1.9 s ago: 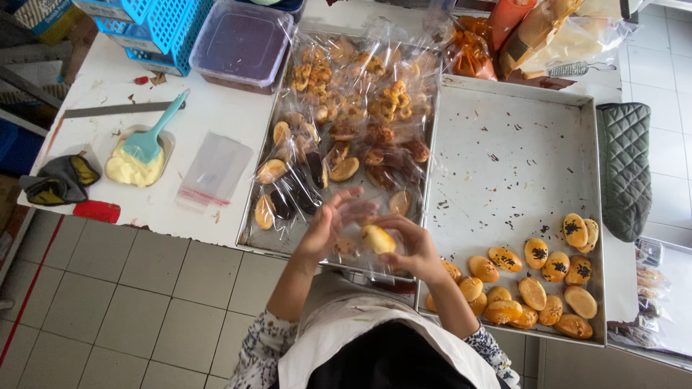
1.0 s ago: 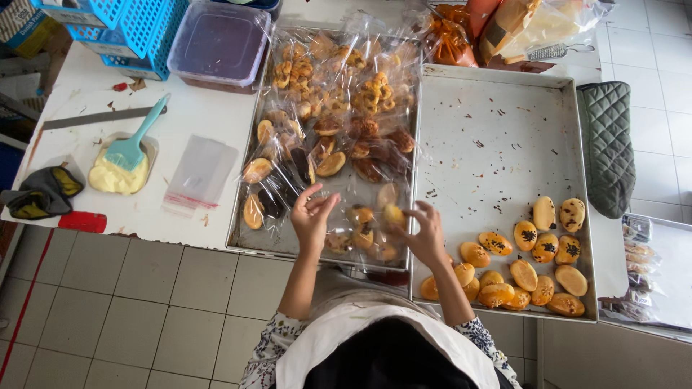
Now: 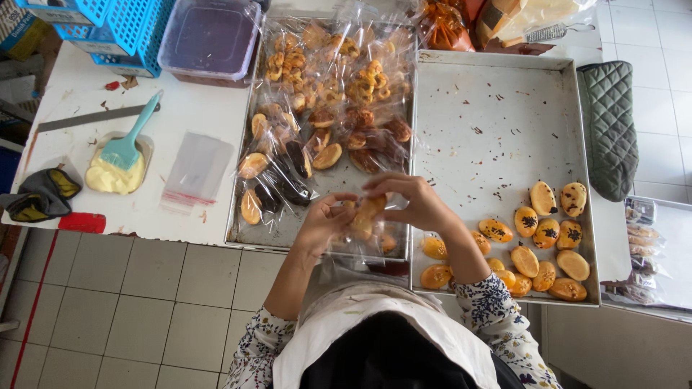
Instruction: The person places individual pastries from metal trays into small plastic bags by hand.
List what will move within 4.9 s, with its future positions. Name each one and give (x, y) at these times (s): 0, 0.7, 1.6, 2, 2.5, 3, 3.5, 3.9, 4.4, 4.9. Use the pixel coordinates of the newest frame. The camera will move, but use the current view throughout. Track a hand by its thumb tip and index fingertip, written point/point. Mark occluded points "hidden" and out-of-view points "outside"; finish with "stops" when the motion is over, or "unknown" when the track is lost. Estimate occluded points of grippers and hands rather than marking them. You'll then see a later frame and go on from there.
oval pastry with chocolate sprinkles: (367, 214) (353, 218) (329, 206) stops
oval pastry with chocolate sprinkles: (495, 230) (495, 230) (495, 230) (495, 230) (496, 228) (424, 219) (387, 230) (354, 198) (355, 205) (355, 205)
golden glazed oval pastry: (477, 241) (477, 241) (477, 241) (477, 241) (477, 241) (477, 241) (477, 241) (477, 241) (458, 230) (480, 226)
small clear plastic bag: (358, 227) (353, 227) (329, 211) stops
small clear plastic bag: hidden hidden (364, 212) (375, 215) (364, 222) (386, 240) (382, 238) (353, 203) (357, 210) (357, 210)
left hand: (351, 210)/(355, 199) (342, 196)/(352, 194) (352, 220)/(346, 214) (370, 214)/(376, 212) (366, 217)/(362, 212) (395, 235)/(395, 230) (378, 215)/(390, 219) (235, 175)/(229, 174) (197, 191)/(195, 184) (183, 179)/(181, 183)
right hand: (376, 217)/(369, 195) (354, 203)/(350, 195) (385, 208)/(399, 186) (398, 215)/(395, 189) (484, 238)/(509, 220) (432, 221)/(422, 203) (409, 216)/(395, 206) (358, 189)/(359, 187) (445, 225)/(453, 214) (513, 215)/(540, 213)

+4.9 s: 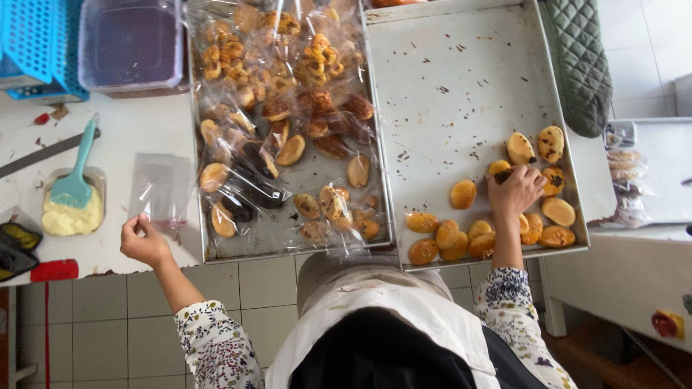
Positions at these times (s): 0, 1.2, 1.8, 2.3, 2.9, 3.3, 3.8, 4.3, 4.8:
oval pastry with chocolate sprinkles: (500, 172) (328, 224) (354, 186) (346, 219) (324, 237) (338, 172) (334, 185) stops
pale oval pastry with chocolate sprinkles: (520, 148) (520, 148) (520, 148) (520, 148) (520, 148) (520, 148) (508, 152) (458, 144) (335, 212)
small clear plastic bag: (158, 200) (314, 201) (331, 243) (336, 242) (325, 247) (338, 183) (339, 194) stops
small clear plastic bag: hidden hidden hidden hidden hidden (145, 198) (149, 194) (161, 200) (322, 193)
left hand: (140, 214)/(139, 217) (298, 196)/(306, 190) (334, 229)/(335, 227) (328, 224)/(344, 231) (315, 223)/(328, 194) (157, 202)/(146, 202) (158, 215)/(158, 213) (149, 194)/(142, 201) (305, 204)/(317, 186)
right hand: (489, 177)/(515, 170) (331, 244)/(331, 212) (363, 197)/(361, 170) (353, 229)/(342, 196) (326, 224)/(315, 222) (340, 183)/(336, 187) (479, 159)/(494, 153) (459, 156)/(461, 149) (342, 217)/(330, 202)

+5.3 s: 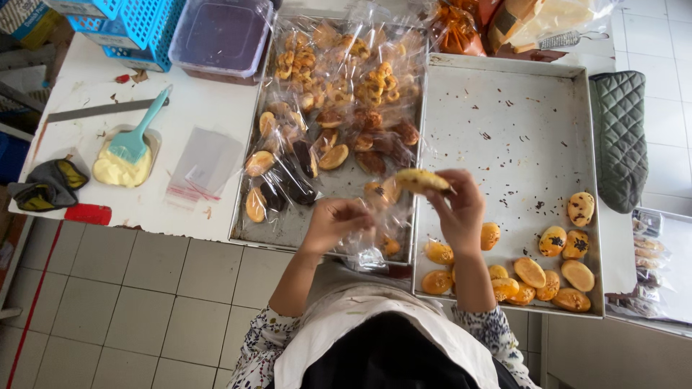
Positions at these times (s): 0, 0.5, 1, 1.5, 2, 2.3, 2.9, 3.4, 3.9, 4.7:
pale oval pastry with chocolate sprinkles: (422, 182) (404, 200) (387, 216) (353, 242) (337, 212) stops
pale oval pastry with chocolate spots: (580, 209) (580, 209) (580, 209) (580, 209) (580, 209) (580, 209) (557, 172) (363, 218) (396, 185) (392, 194)
small clear plastic bag: (362, 233) (366, 235) (368, 236) (354, 249) (336, 222) stops
small clear plastic bag: hidden hidden hidden (199, 165) (199, 165) (205, 169) (284, 184) (356, 206) (361, 216) (368, 232)
left hand: (368, 218)/(368, 218) (367, 218)/(373, 227) (362, 219)/(371, 227) (351, 216)/(361, 213) (200, 185)/(193, 177) (186, 177)/(184, 175) (278, 161)/(280, 167) (357, 183)/(362, 193) (362, 188)/(364, 186) (367, 204)/(376, 215)
right hand: (429, 190)/(435, 176) (411, 206)/(413, 196) (401, 221)/(395, 212) (359, 224)/(350, 215) (354, 228)/(353, 227) (522, 208)/(543, 204) (548, 177)/(560, 187) (373, 225)/(371, 212) (398, 202)/(401, 191) (404, 195)/(404, 182)

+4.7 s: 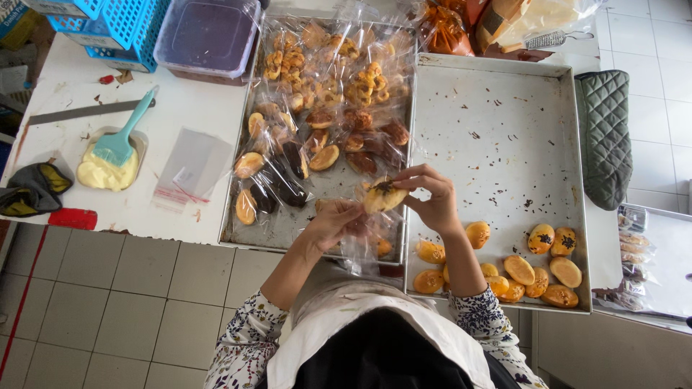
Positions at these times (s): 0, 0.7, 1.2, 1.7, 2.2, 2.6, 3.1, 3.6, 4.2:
pale oval pastry with chocolate spots: (384, 196) (367, 228) (372, 224) (347, 220) (321, 194) (332, 185) (319, 194) stops
oval pastry with chocolate sprinkles: (541, 239) (541, 239) (541, 239) (541, 239) (541, 239) (541, 239) (541, 239) (515, 237) (509, 237)
small clear plastic bag: (360, 233) (357, 244) (365, 236) (350, 233) (322, 200) (333, 196) (320, 200) stops
left hand: (359, 205)/(368, 216) (354, 212)/(370, 222) (363, 240)/(362, 217) (353, 227)/(350, 205) (313, 192)/(314, 180) (321, 198)/(325, 181) (199, 183)/(188, 174) (180, 169)/(176, 180) (201, 181)/(202, 175)
right hand: (395, 196)/(396, 184) (379, 221)/(372, 210) (383, 227)/(380, 212) (359, 220)/(352, 203) (329, 188)/(326, 178) (339, 202)/(338, 184) (520, 225)/(559, 226) (515, 234)/(543, 233) (511, 236)/(539, 231)

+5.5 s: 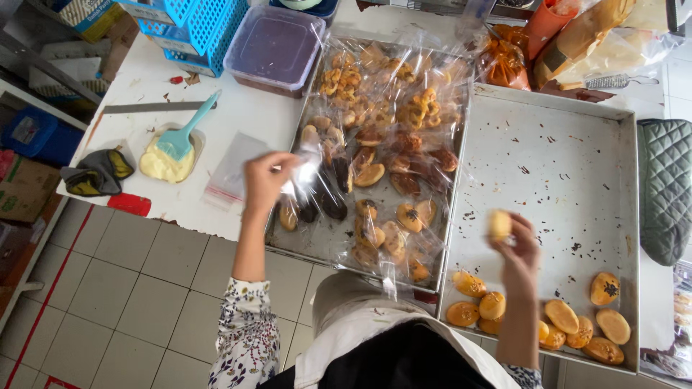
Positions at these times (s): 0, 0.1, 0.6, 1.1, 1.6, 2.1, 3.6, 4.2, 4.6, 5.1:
oval pastry with chocolate sprinkles: (500, 226) (432, 244) (398, 246) (405, 234) (424, 232) (414, 227) (354, 255) (334, 228) stops
oval pastry with chocolate sprinkles: (604, 289) (604, 289) (604, 289) (604, 289) (604, 289) (604, 289) (604, 289) (604, 289) (604, 289) (586, 254)
small clear plastic bag: (304, 173) (347, 216) (385, 212) (370, 225) (333, 194) (392, 243) (362, 250) (337, 231) stops
small clear plastic bag: hidden hidden hidden hidden hidden hidden hidden (367, 207) (397, 200) (385, 190)
left hand: (297, 164)/(297, 158) (350, 199)/(350, 193) (377, 216)/(383, 212) (348, 206)/(339, 193) (338, 208)/(314, 176) (393, 244)/(402, 208) (356, 242)/(364, 247) (384, 202)/(374, 201) (413, 207)/(406, 204) (399, 201)/(402, 200)
right hand: (491, 236)/(495, 220) (435, 263)/(435, 232) (404, 262)/(399, 238) (406, 243)/(402, 227) (424, 246)/(434, 232) (427, 244)/(420, 212) (365, 259)/(364, 244) (461, 356)/(462, 330) (510, 298)/(531, 283) (574, 256)/(602, 253)

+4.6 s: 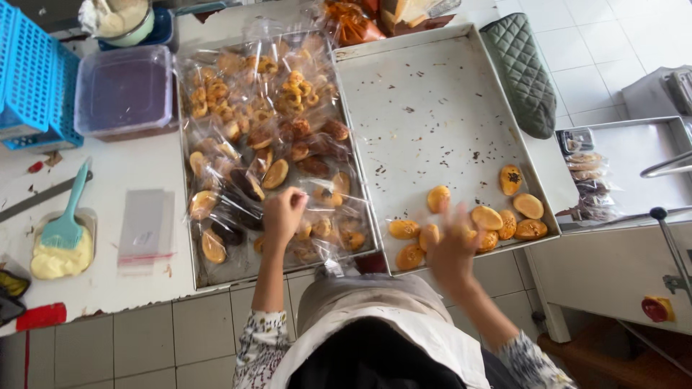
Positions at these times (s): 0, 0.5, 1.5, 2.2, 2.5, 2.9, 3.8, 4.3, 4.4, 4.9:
oval pastry with chocolate sprinkles: (510, 179) (479, 166) (336, 208) (330, 210) (301, 191) stops
golden glazed oval pastry: (404, 228) (404, 228) (404, 228) (404, 228) (404, 228) (404, 228) (404, 228) (393, 233) (395, 231) (353, 184)
small clear plastic bag: (317, 192) (297, 189) (324, 239) (319, 223) (305, 198) stops
small clear plastic bag: (146, 227) (146, 227) (146, 227) (146, 227) (146, 227) (146, 227) (147, 214) (212, 208) (215, 206) (318, 240)
left hand: (311, 196)/(306, 196) (282, 199)/(285, 197) (306, 218)/(313, 225) (300, 208)/(299, 188) (208, 205)/(196, 198) (156, 236)/(146, 226) (118, 230)/(111, 232) (204, 222)/(153, 202) (219, 222)/(159, 202) (326, 231)/(284, 183)
right hand: (428, 234)/(436, 213) (466, 172)/(484, 160) (344, 221)/(329, 200) (304, 217)/(299, 202) (308, 211)/(302, 208) (402, 208)/(401, 199) (388, 213)/(390, 202) (392, 248)/(383, 224) (395, 245)/(388, 223) (357, 192)/(357, 173)

